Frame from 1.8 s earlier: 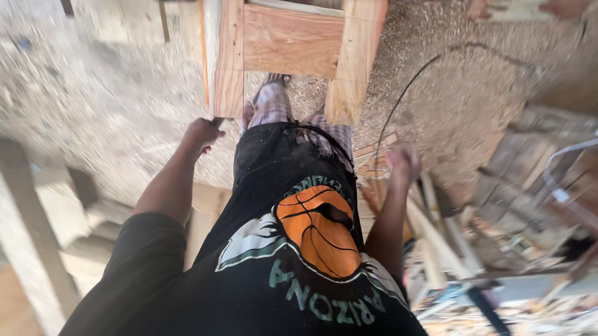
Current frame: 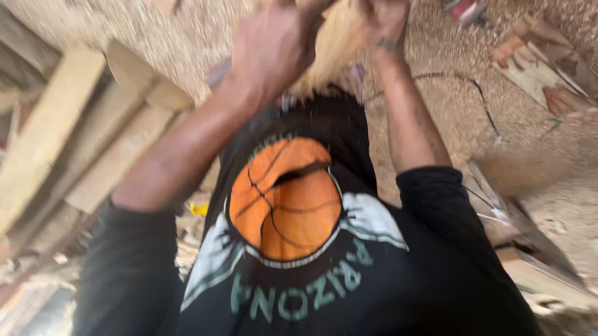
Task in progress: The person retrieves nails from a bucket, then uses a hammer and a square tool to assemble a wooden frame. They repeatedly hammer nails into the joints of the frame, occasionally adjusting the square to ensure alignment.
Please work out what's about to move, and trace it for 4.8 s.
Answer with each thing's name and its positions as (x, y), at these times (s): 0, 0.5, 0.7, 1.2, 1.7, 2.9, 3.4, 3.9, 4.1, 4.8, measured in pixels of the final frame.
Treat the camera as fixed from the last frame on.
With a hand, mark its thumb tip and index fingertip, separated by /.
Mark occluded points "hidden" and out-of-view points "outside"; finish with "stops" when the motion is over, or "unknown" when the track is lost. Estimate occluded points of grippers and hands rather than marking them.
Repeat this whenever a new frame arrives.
claw hammer: hidden (282, 1) (277, 6) (263, 14) (278, 12) (228, 17) (237, 18) (249, 19) (242, 54) (269, 54)
left hand: (325, 8)/outside (294, 10)/outside (290, 10)/outside (277, 22)/outside (288, 27)/outside (321, 1)/outside outside (268, 23)/outside (268, 57)/(264, 42) (281, 46)/(279, 51)

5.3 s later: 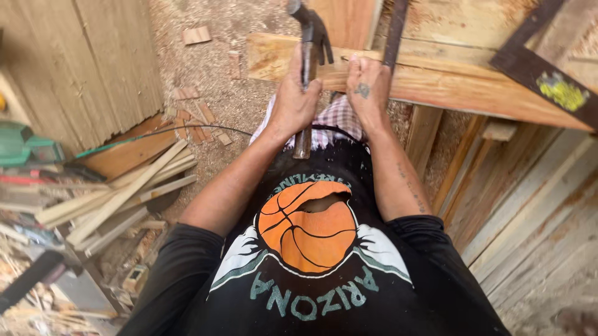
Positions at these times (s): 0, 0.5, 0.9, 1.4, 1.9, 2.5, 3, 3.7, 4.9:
claw hammer: (308, 70) (338, 61) (329, 88) (319, 95) (318, 91) (332, 92) (327, 100) (330, 74) (306, 74)
small metal nail: (345, 59) (455, 36) (442, 39) (447, 38) (437, 42) (432, 52) (431, 55) (433, 55) (376, 67)
left hand: (318, 74)/(298, 32) (344, 57)/(339, 17) (333, 94)/(321, 59) (322, 107)/(312, 75) (322, 98)/(313, 70) (340, 73)/(332, 54) (342, 75)/(332, 58) (329, 82)/(333, 46) (318, 91)/(298, 79)
right hand: (360, 54)/(355, 75) (468, 38)/(447, 54) (451, 44)/(441, 60) (456, 42)/(446, 53) (446, 47)/(444, 53) (441, 47)/(433, 57) (443, 52)/(437, 63) (445, 53)/(438, 62) (382, 35)/(380, 37)

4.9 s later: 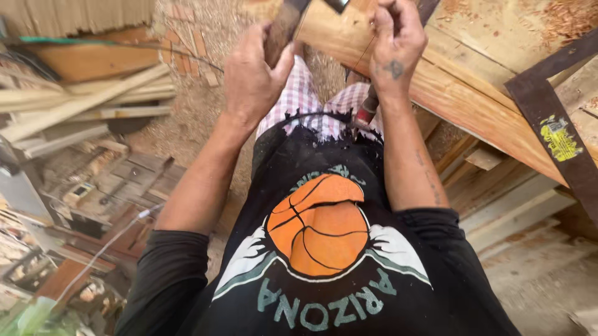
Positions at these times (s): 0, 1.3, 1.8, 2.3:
claw hammer: (285, 23) (321, 45) (342, 44) hidden
left hand: (294, 48)/(275, 26) (332, 50)/(325, 30) (342, 52)/(345, 37) (333, 34)/(347, 7)
right hand: (386, 10)/(384, 12) (388, 21)/(394, 49) (384, 23)/(389, 51) (377, 17)/(379, 19)

